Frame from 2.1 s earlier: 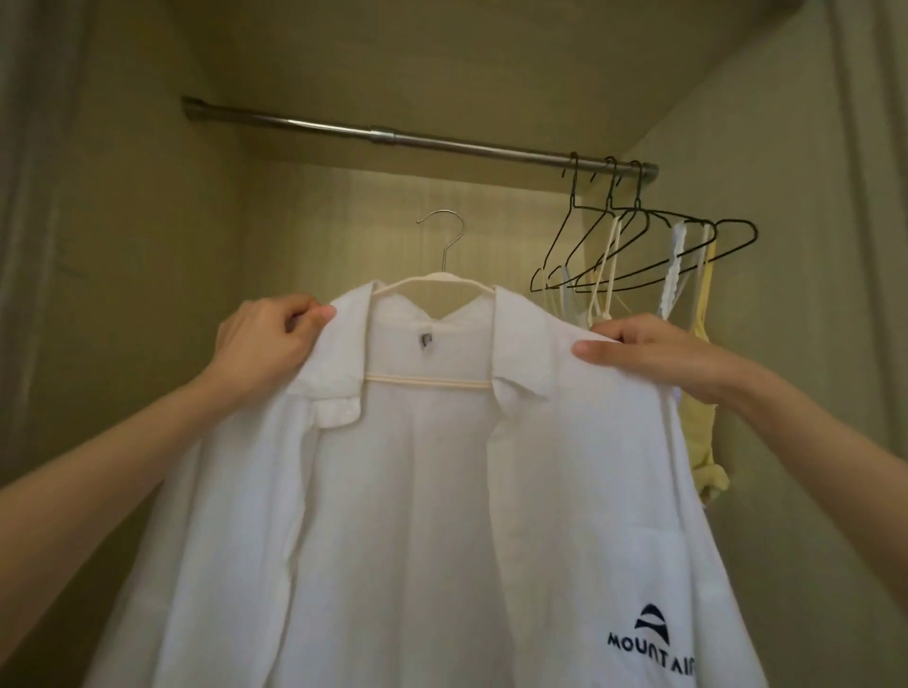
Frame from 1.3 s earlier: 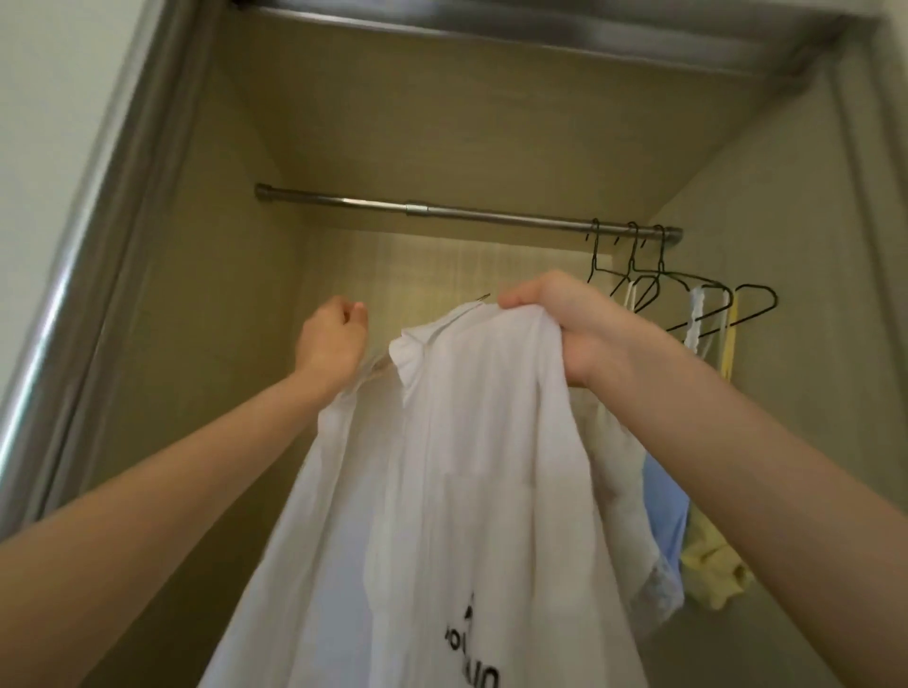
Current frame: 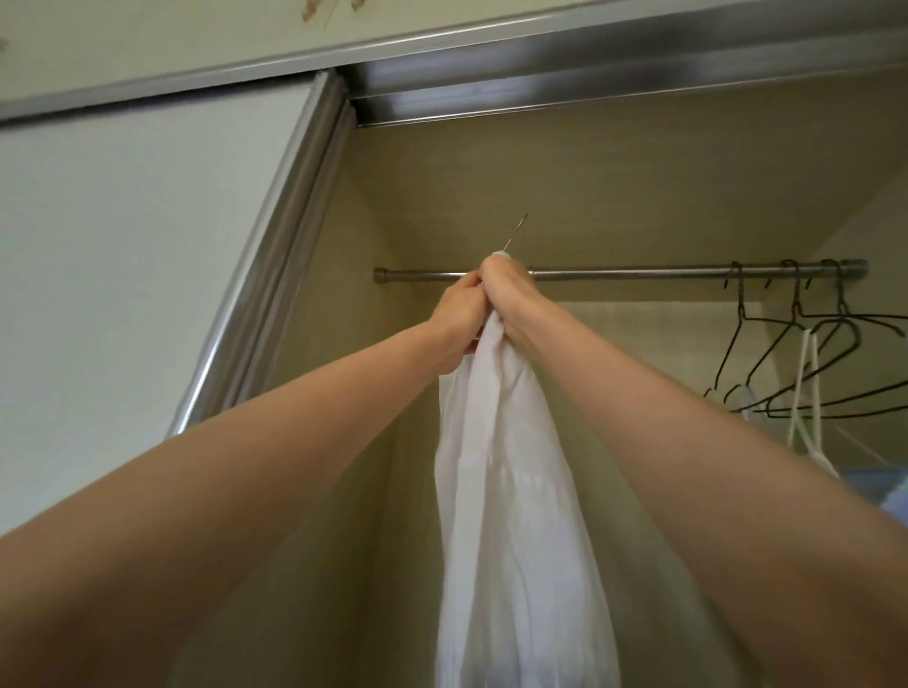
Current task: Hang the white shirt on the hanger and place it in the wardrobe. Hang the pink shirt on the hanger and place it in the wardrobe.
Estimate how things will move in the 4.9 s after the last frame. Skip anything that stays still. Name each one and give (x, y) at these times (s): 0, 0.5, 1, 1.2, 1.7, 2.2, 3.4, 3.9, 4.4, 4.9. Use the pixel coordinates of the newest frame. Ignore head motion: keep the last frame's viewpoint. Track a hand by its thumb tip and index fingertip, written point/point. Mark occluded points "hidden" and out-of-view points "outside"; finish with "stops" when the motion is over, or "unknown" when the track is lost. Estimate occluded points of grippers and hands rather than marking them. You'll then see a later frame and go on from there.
white shirt on a hanger: (514, 511) (439, 502) (422, 510) (423, 512) (389, 512) (358, 508) (272, 661) (272, 661) hidden hidden
left hand: (481, 299)/(508, 283) (454, 331)/(468, 320) (430, 343)/(448, 343) (422, 348)/(437, 351) (404, 367)/(419, 377) (373, 324)/(383, 332) outside unknown
right hand: (487, 280)/(473, 284) (454, 313)/(447, 317) (426, 336)/(416, 343) (416, 337)/(410, 346) (385, 326)/(380, 343) (398, 305)/(386, 316) (230, 347)/(107, 397) unknown

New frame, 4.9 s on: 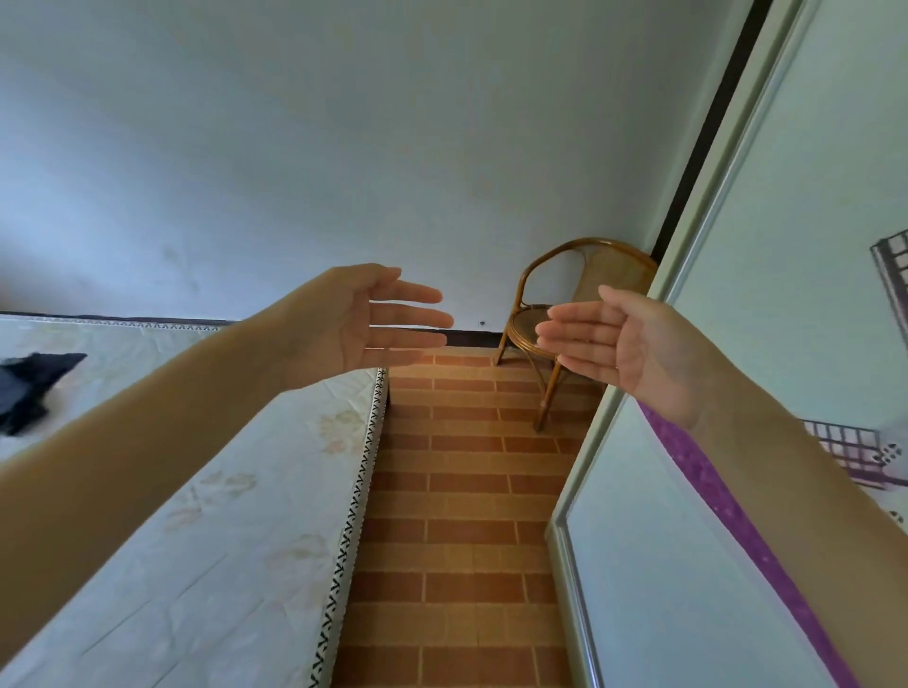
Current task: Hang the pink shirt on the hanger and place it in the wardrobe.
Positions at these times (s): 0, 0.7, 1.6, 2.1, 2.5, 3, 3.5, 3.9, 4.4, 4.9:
left hand: (398, 278)/(438, 302) (391, 222)/(412, 238) (419, 176)/(435, 190) (421, 164)/(435, 176) (400, 148)/(412, 158) (372, 142)/(384, 149) (340, 143)/(350, 150) (299, 145)/(306, 154) (222, 141)/(231, 148) (151, 136)/(158, 146)
right hand: (599, 291)/(549, 312) (495, 226)/(467, 241) (493, 186)/(475, 197) (480, 172)/(465, 182) (448, 154)/(436, 163) (412, 144)/(404, 152) (374, 141)/(369, 149) (322, 143)/(319, 151) (251, 139)/(248, 148) (175, 136)/(174, 146)

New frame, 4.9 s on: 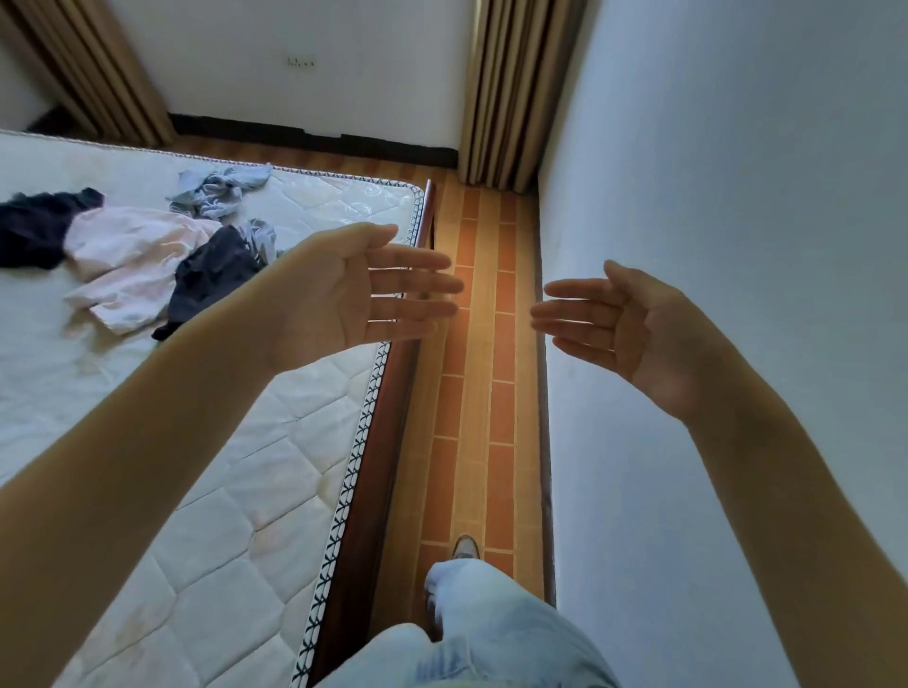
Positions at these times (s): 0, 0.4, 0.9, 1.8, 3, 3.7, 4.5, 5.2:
left hand: (401, 239)/(446, 270) (419, 110)/(452, 144) (406, 10)/(433, 35) outside outside outside outside outside
right hand: (602, 271)/(543, 297) (562, 132)/(521, 156) (512, 23)/(480, 41) outside outside outside outside outside

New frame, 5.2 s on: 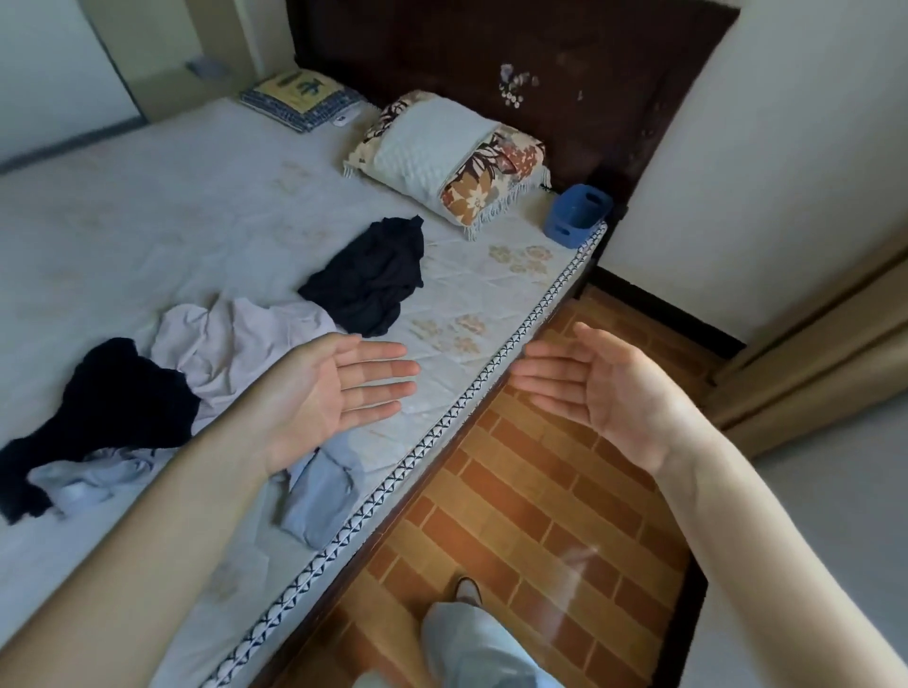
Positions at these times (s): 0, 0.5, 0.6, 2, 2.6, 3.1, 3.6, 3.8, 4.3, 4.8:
pink shirt: (234, 345) (234, 345) (234, 345) (234, 345) (234, 345) (242, 356) (246, 313) (232, 288) (196, 186) (172, 89)
left hand: (362, 341)/(403, 355) (355, 285)/(388, 295) (354, 281)/(387, 290) (257, 269)/(260, 260) (311, 351)/(271, 346) (292, 371)/(284, 370) (218, 307)/(220, 317) (164, 263)/(167, 271) outside/(26, 4) outside
right hand: (574, 330)/(521, 355) (515, 230)/(480, 258) (499, 225)/(468, 253) (284, 234)/(281, 249) (290, 327)/(281, 334) (313, 336)/(304, 350) (250, 271)/(248, 273) (215, 231)/(221, 233) outside outside

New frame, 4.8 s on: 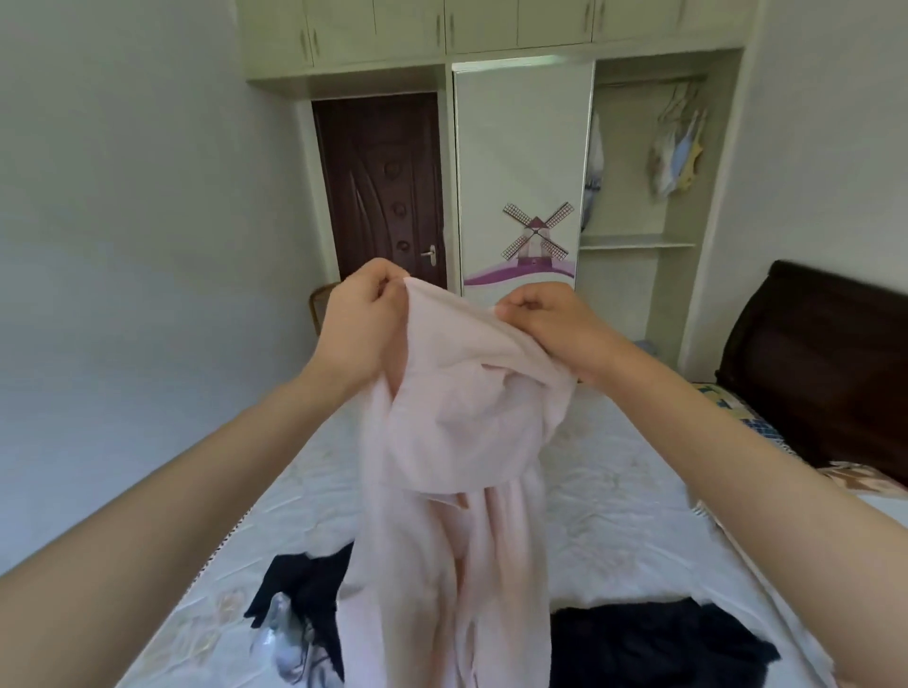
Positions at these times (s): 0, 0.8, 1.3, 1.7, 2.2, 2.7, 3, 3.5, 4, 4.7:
pink shirt: (454, 475) (458, 497) (496, 512) (510, 500) (493, 511) (476, 531) (486, 532) (495, 510) (478, 490) (465, 517)
left hand: (391, 281)/(410, 293) (425, 276)/(443, 285) (487, 331)/(453, 306) (450, 386)/(421, 420) (411, 345)/(432, 371) (443, 393)/(447, 403) (433, 404)/(426, 395) (435, 338)/(415, 345) (407, 313)/(398, 322) (341, 348)/(339, 359)
right hand: (500, 310)/(491, 319) (486, 350)/(459, 343) (461, 325)/(481, 325) (498, 318)/(522, 311) (534, 360)/(522, 375) (528, 341)/(514, 347) (528, 380)/(509, 374) (543, 337)/(556, 350) (551, 366)/(541, 362) (568, 347)/(575, 362)

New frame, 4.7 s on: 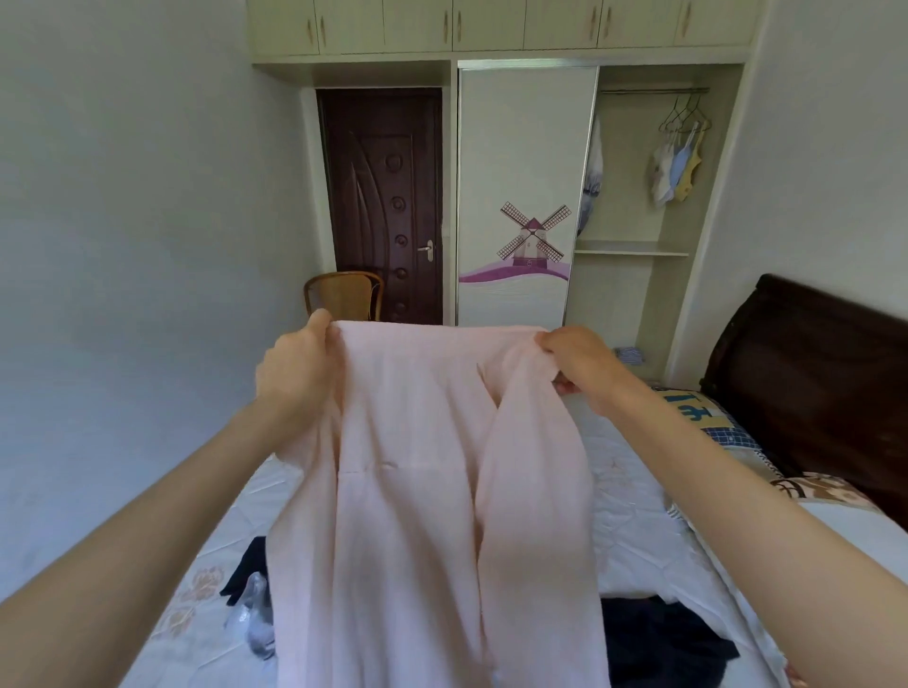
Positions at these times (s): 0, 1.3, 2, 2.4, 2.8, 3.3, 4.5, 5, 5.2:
pink shirt: (433, 496) (427, 435) (306, 529) outside hidden hidden hidden outside outside
left hand: (323, 329)/(320, 340) (353, 312)/(355, 317) (95, 353)/(103, 368) outside unknown
right hand: (543, 340)/(547, 355) (493, 300)/(502, 320) (324, 286)/(320, 319) outside unknown

